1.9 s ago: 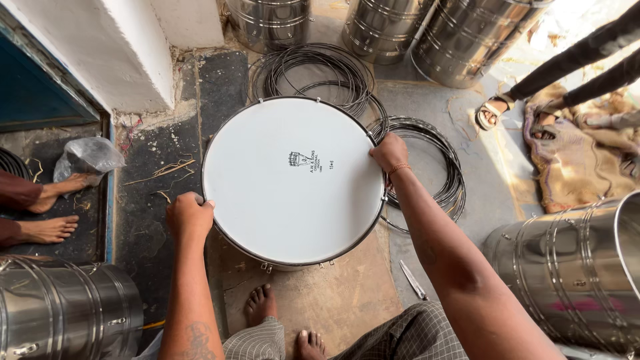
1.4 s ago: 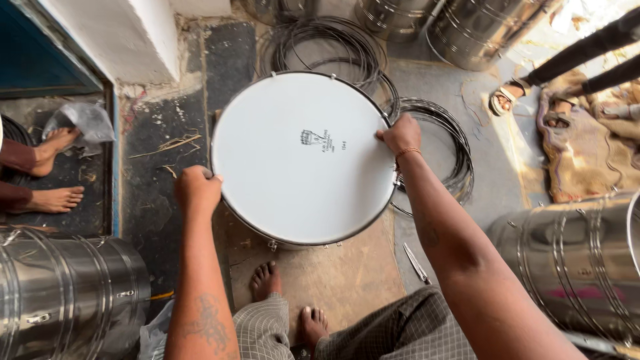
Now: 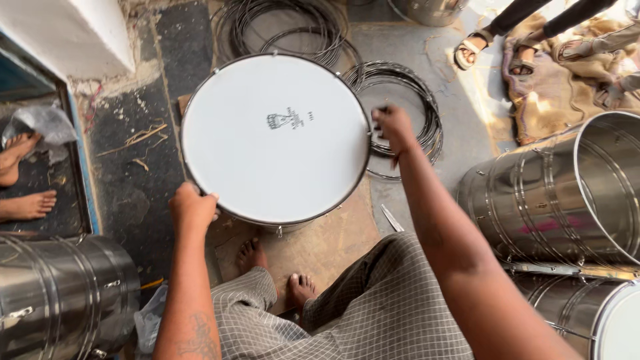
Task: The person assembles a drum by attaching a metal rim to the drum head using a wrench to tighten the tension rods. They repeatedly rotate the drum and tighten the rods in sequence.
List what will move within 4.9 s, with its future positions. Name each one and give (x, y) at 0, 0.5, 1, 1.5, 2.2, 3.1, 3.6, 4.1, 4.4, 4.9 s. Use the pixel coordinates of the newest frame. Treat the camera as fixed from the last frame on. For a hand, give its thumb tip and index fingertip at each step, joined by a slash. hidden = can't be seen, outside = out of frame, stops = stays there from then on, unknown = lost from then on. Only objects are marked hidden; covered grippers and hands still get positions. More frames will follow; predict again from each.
steel drum with white head: (276, 139) (262, 134) (256, 134) (239, 141) (228, 146) (237, 148) (257, 141) (279, 135) stops
small black wrench: hidden (359, 146) (364, 143) (355, 143) (358, 139) (353, 149) (472, 61) (378, 98) (373, 97) (366, 95)
left hand: (214, 195)/(207, 196) (200, 193)/(187, 192) (191, 191)/(179, 191) (187, 191)/(174, 191) (173, 199)/(155, 203) (187, 191)/(172, 192) (198, 197)/(185, 198) (213, 191)/(201, 191) (214, 190)/(204, 193) (211, 186)/(204, 188)
right hand: (371, 114)/(371, 114) (355, 151)/(356, 141) (354, 149)/(359, 144) (351, 151)/(355, 144) (351, 146)/(355, 140) (351, 156)/(357, 139) (462, 67)/(470, 58) (367, 103)/(372, 98) (350, 102)/(366, 93) (361, 103)/(366, 98)

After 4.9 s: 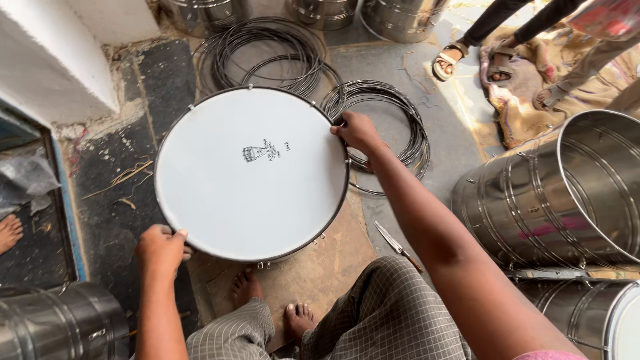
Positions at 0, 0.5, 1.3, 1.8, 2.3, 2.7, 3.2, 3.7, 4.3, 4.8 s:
steel drum with white head: (252, 174) (244, 170) (247, 167) (262, 176) (263, 185) (263, 188) (256, 176) (243, 175) (262, 173) (262, 186)
small black wrench: (340, 122) (346, 173) (347, 169) (357, 176) (350, 137) (354, 168) (353, 161) hidden hidden hidden
left hand: (184, 231)/(177, 232) (169, 235)/(162, 236) (171, 229)/(164, 229) (190, 232)/(185, 234) (250, 258)/(257, 269) (206, 243)/(198, 257) (198, 231)/(201, 242) (192, 243)/(188, 254) outside outside
right hand: (336, 130)/(340, 125) (341, 180)/(342, 174) (339, 177)/(341, 171) (348, 178)/(353, 182) (342, 146)/(344, 139) (343, 173)/(352, 163) (343, 162)/(352, 154) (347, 141)/(345, 134) (327, 167)/(321, 168) (228, 276)/(219, 276)

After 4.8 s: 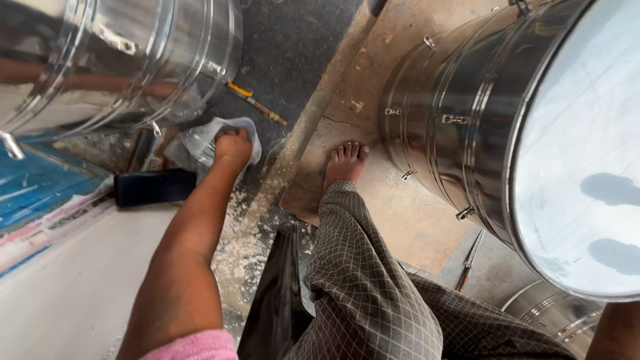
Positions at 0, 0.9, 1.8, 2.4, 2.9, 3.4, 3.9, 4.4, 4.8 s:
steel drum with white head: (555, 145) outside outside stops
bunch of metal tension rods: hidden (268, 148) outside outside stops
left hand: (242, 146)/(240, 142) (269, 128)/(264, 129) outside outside outside outside outside outside outside
right hand: (363, 149)/(357, 140) (624, 205)/(625, 188) outside outside outside outside outside outside outside

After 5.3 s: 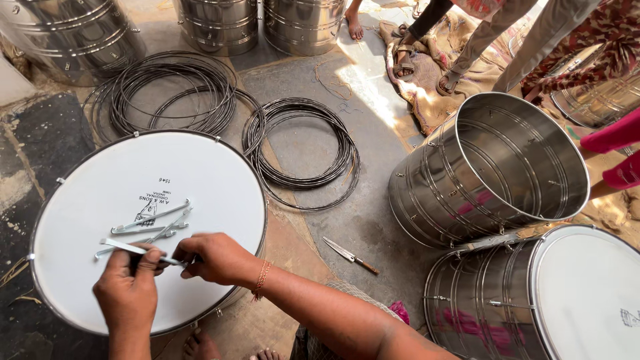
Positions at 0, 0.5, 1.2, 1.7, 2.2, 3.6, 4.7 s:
steel drum with white head: (149, 233) (149, 233) (149, 233) (149, 233) (149, 233) (166, 226) (173, 224)
small black wrench: (189, 261) (191, 262) (187, 267) (198, 260) (211, 237) (281, 172) (285, 178)
hooked metal tension rod: (142, 251) (138, 254) (134, 262) (148, 252) (188, 239) (271, 172) (276, 180)
left hand: (158, 247)/(154, 248) (153, 248)/(149, 249) (150, 255)/(145, 256) (155, 247)/(151, 249) (197, 251)/(191, 260) (107, 300)/(80, 310) (101, 310)/(86, 314)
right hand: (181, 277)/(180, 259) (179, 278)/(183, 261) (177, 286)/(179, 266) (191, 279)/(197, 259) (191, 246)/(194, 240) (276, 177)/(283, 172) (277, 186)/(277, 181)

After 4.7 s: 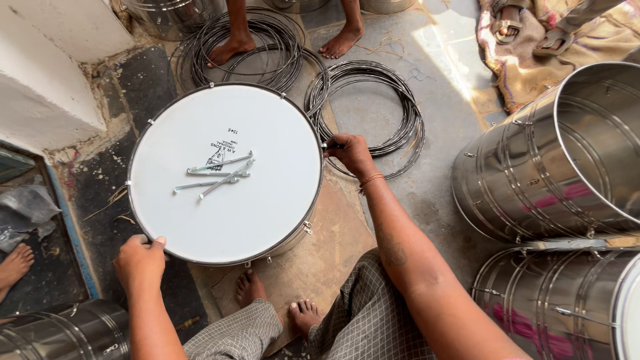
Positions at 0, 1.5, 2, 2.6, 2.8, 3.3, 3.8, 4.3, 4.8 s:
steel drum with white head: (226, 174) (202, 186) (226, 169) stops
small black wrench: (336, 146) (316, 158) (369, 168) (334, 172) (317, 177) (317, 174) stops
hooked metal tension rod: (326, 146) (307, 159) (347, 168) (320, 176) (310, 179) stops
left hand: (162, 239)/(150, 240) (131, 252)/(115, 250) (241, 187)/(228, 177) (314, 160)/(316, 155) (312, 169)/(311, 154) stops
right hand: (326, 152)/(327, 147) (310, 166)/(311, 158) (363, 175)/(361, 170) (328, 180)/(328, 176) (313, 186)/(314, 179) (312, 185)/(311, 170) (311, 182)/(311, 163) stops

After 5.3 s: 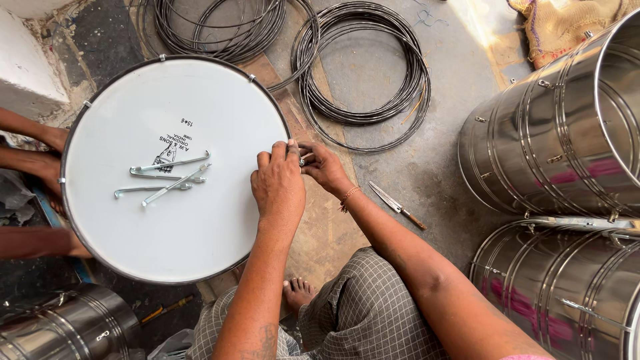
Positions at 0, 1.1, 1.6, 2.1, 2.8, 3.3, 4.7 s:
left hand: (292, 167)/(289, 144) (287, 160)/(287, 159) (317, 173)/(315, 168) (321, 166)/(318, 162) (329, 165)/(324, 160) (306, 154)/(300, 136) (211, 188)/(216, 187)
right hand: (302, 169)/(299, 146) (316, 151)/(309, 150) (313, 163)/(316, 150) (310, 161)/(308, 147) (310, 160)/(311, 147) (332, 163)/(337, 156) (237, 210)/(241, 191)

